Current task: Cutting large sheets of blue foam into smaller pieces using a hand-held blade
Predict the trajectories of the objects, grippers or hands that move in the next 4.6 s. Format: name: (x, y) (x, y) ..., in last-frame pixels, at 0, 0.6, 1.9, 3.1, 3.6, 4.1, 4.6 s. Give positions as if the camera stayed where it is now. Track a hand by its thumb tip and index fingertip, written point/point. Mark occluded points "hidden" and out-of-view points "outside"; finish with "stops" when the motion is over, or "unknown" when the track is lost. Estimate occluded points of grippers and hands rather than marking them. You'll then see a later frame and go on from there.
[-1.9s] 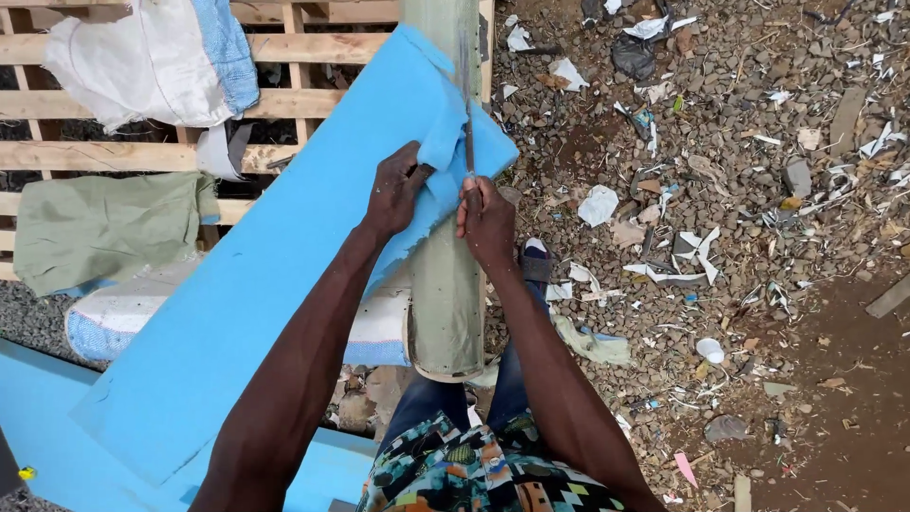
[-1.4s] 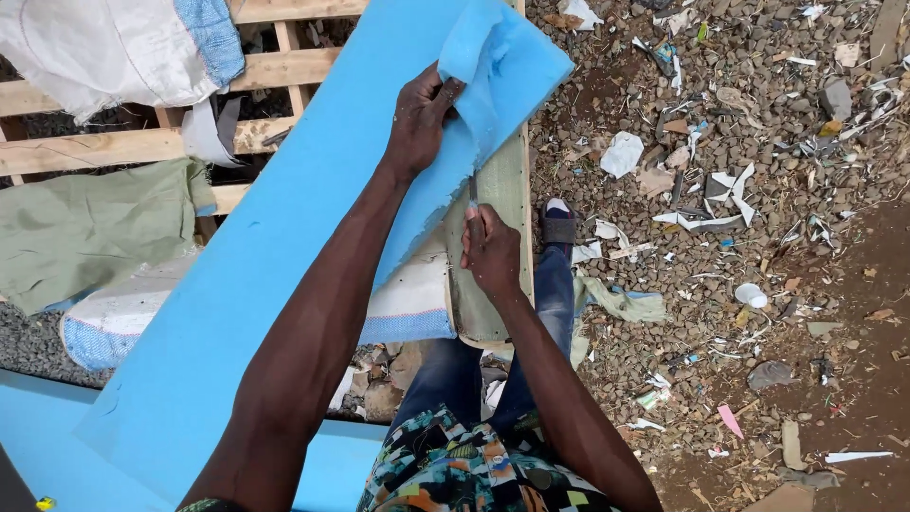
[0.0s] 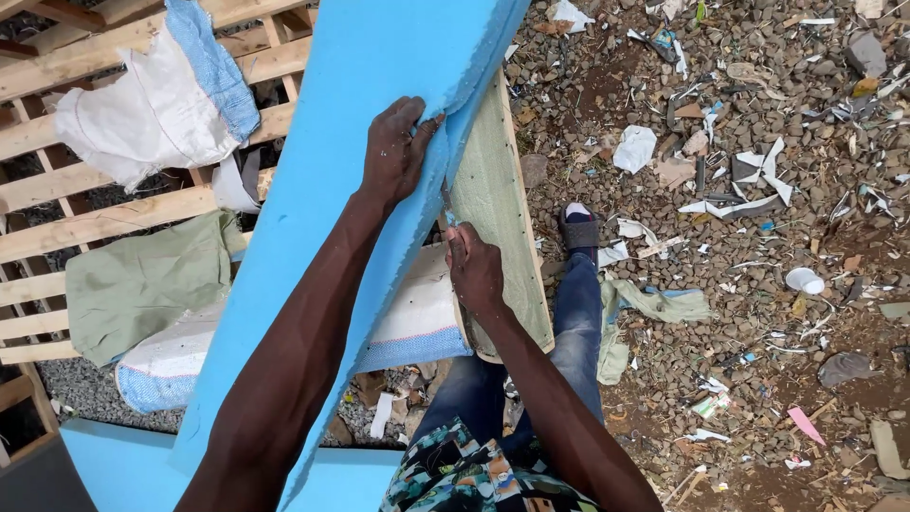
blue foam sheet: (348, 185) (370, 194) (357, 170) (370, 168) (368, 158) (372, 155) (384, 141)
long thin metal blade: (448, 206) (467, 185) (447, 149) (445, 179) (443, 251) (451, 270) (449, 236)
left hand: (439, 107)/(421, 126) (468, 55)/(444, 75) (442, 107)/(427, 106) (437, 159)/(426, 147) (431, 149)/(424, 150) (479, 149)/(420, 124) (438, 210)/(425, 205)
right hand: (454, 217)/(452, 230) (465, 202)/(462, 225) (448, 187)/(450, 207) (447, 202)/(449, 217) (438, 267)/(443, 284) (451, 280)/(456, 295) (454, 257)/(461, 274)

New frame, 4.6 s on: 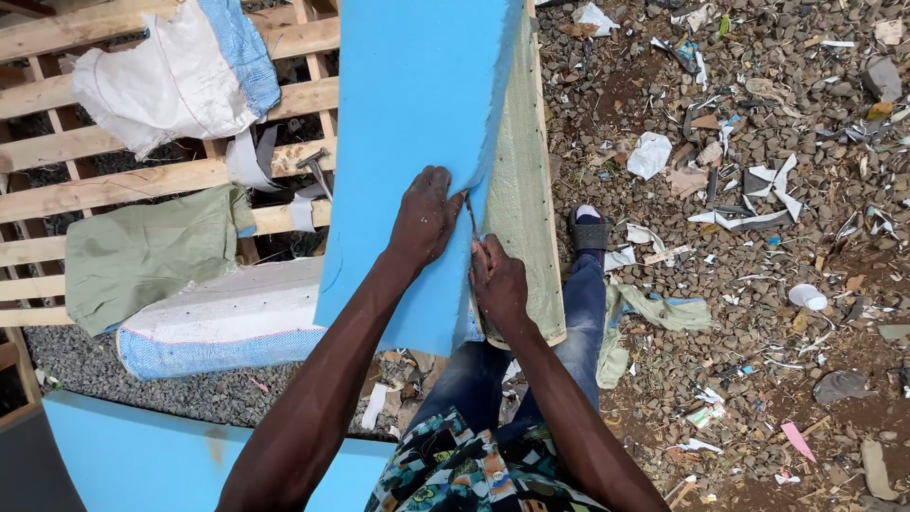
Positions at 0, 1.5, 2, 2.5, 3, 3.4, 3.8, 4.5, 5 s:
blue foam sheet: (415, 121) (472, 124) (504, 83) (389, 92) (224, 247) outside (129, 311) (211, 239) (255, 283)
long thin metal blade: (472, 220) (544, 259) (487, 275) (642, 221) outside hidden outside (670, 152) (357, 245)
left hand: (462, 194)/(450, 188) (541, 171)/(530, 147) (550, 81)/(568, 90) (347, 117)/(373, 125) (17, 158)/(65, 117) unknown
right hand: (475, 241)/(481, 259) (532, 264)/(537, 280) (498, 311)/(500, 315) (610, 343)/(626, 335) (247, 299)/(316, 279) outside outside (789, 282)/(789, 283) (476, 287)/(469, 267)

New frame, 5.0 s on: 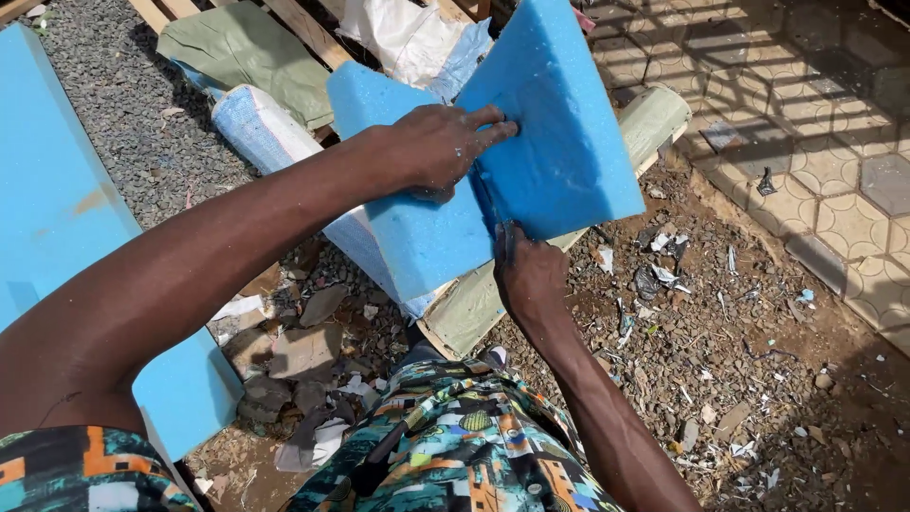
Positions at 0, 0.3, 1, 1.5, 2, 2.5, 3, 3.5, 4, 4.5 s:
blue foam sheet: (491, 171) (466, 173) (454, 138) (458, 146) (453, 141) (463, 142) (443, 145) (460, 171) (446, 172) (440, 174)
long thin metal blade: (491, 199) (479, 214) (485, 233) (477, 217) (482, 230) (487, 241) (476, 238) (473, 215) (477, 255) (467, 229)
left hand: (448, 184)/(509, 130) (425, 180)/(492, 135) (447, 202)/(484, 161) (440, 214)/(497, 165) (470, 213)/(489, 176) (463, 224)/(498, 172) (445, 213)/(469, 173) (458, 203)/(488, 179) (444, 208)/(474, 178) (451, 213)/(475, 177)
right hand: (510, 257)/(510, 252) (507, 273)/(509, 270) (492, 296)/(504, 298) (484, 262)/(492, 266) (490, 292)/(497, 298) (492, 297)/(499, 306) (489, 298)/(498, 305) (479, 260)/(488, 264) (485, 315)/(494, 328) (472, 245)/(478, 253)

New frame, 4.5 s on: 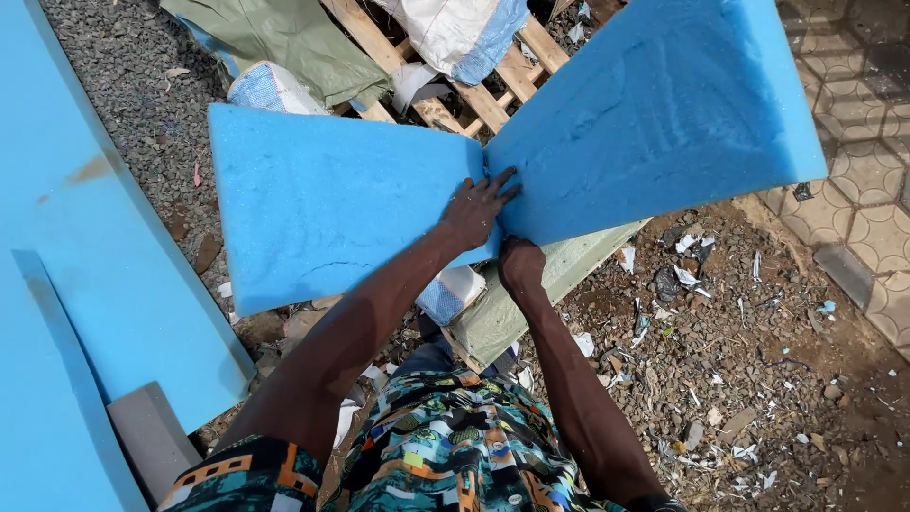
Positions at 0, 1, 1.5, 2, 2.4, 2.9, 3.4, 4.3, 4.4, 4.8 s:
blue foam sheet: (483, 178) (473, 183) (483, 154) (480, 154) (471, 152) (464, 146) (458, 150) (457, 174) (451, 166) (450, 93)
long thin metal blade: (502, 232) (501, 273) (511, 225) (503, 229) (502, 244) (494, 218) (497, 236) (496, 234) (496, 222) (505, 132)
left hand: (491, 220)/(522, 184) (495, 228)/(512, 198) (503, 200)/(528, 180) (494, 205)/(520, 175) (485, 196)/(502, 169) (479, 198)/(504, 156) (488, 192)/(501, 170) (479, 229)/(499, 192) (481, 218)/(498, 183) (477, 107)/(490, 101)
right hand: (506, 249)/(512, 258) (497, 302)/(504, 306) (510, 244)/(511, 254) (508, 250)/(510, 263) (503, 283)/(509, 294) (501, 253)/(504, 256) (496, 271)/(501, 287) (498, 256)/(501, 271) (502, 249)/(505, 263) (512, 145)/(517, 168)

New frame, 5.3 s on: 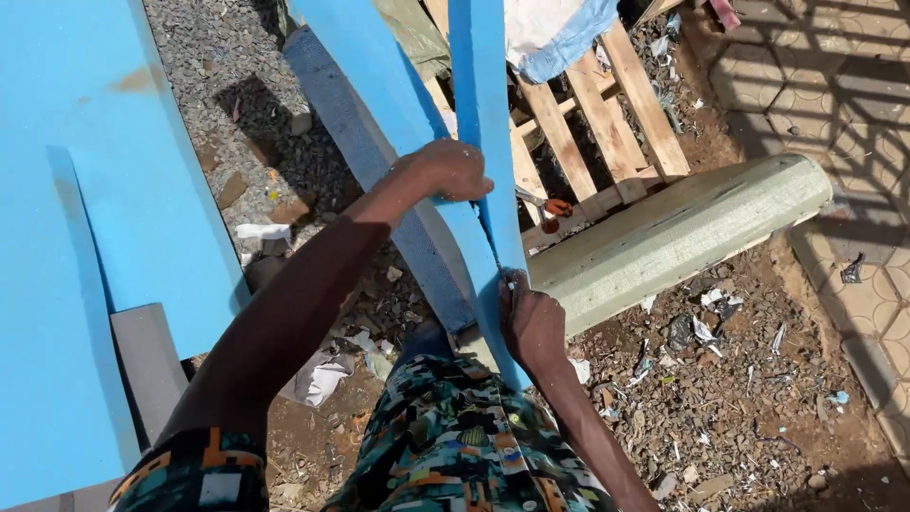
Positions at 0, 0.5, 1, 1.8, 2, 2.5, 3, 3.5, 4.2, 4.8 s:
blue foam sheet: (441, 149) (381, 177) (380, 202) (385, 212) (379, 204) (308, 199) (428, 267) (418, 289) (369, 310) (404, 193)
long thin metal blade: (492, 249) (452, 235) (442, 226) (462, 263) (485, 276) (488, 276) (491, 313) (496, 333) (451, 252) (557, 180)
left hand: (490, 195)/(471, 187) (441, 217)/(445, 180) (439, 214)/(436, 172) (432, 232)/(447, 188) (465, 247)/(460, 211) (455, 274)/(469, 252) (407, 281)/(406, 283) (381, 252)/(393, 277) (374, 297)/(372, 306) (423, 314)/(395, 290)
right hand: (505, 289)/(515, 282) (471, 270)/(474, 254) (467, 252)/(472, 245) (503, 330)/(507, 322) (510, 324)/(510, 316) (522, 320)/(523, 311) (539, 363)/(539, 365) (573, 392)/(563, 397) (474, 301)/(463, 313) (560, 255)/(555, 257)

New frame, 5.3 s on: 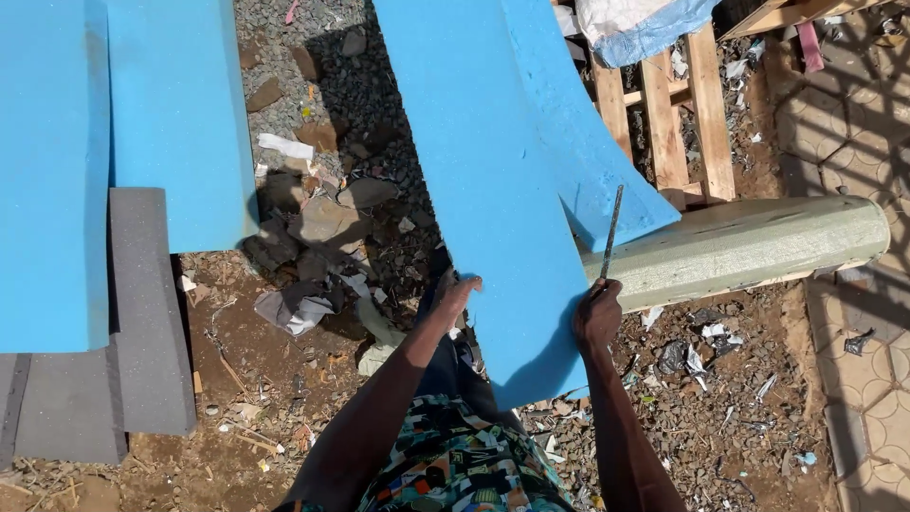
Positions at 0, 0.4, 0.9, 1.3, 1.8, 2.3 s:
blue foam sheet: (483, 164) (482, 175) (470, 134) (470, 134) (475, 83) (529, 32)
long thin metal blade: (611, 235) (614, 251) (573, 92) (550, 49) (574, 45) outside
left hand: (482, 280)/(454, 263) (464, 298)/(444, 287) (394, 139)/(391, 148) outside outside (345, 29)/(342, 49)
right hand: (598, 281)/(598, 286) (592, 292)/(590, 297) (555, 146)/(551, 152) (536, 96)/(535, 104) (566, 92)/(566, 101) outside

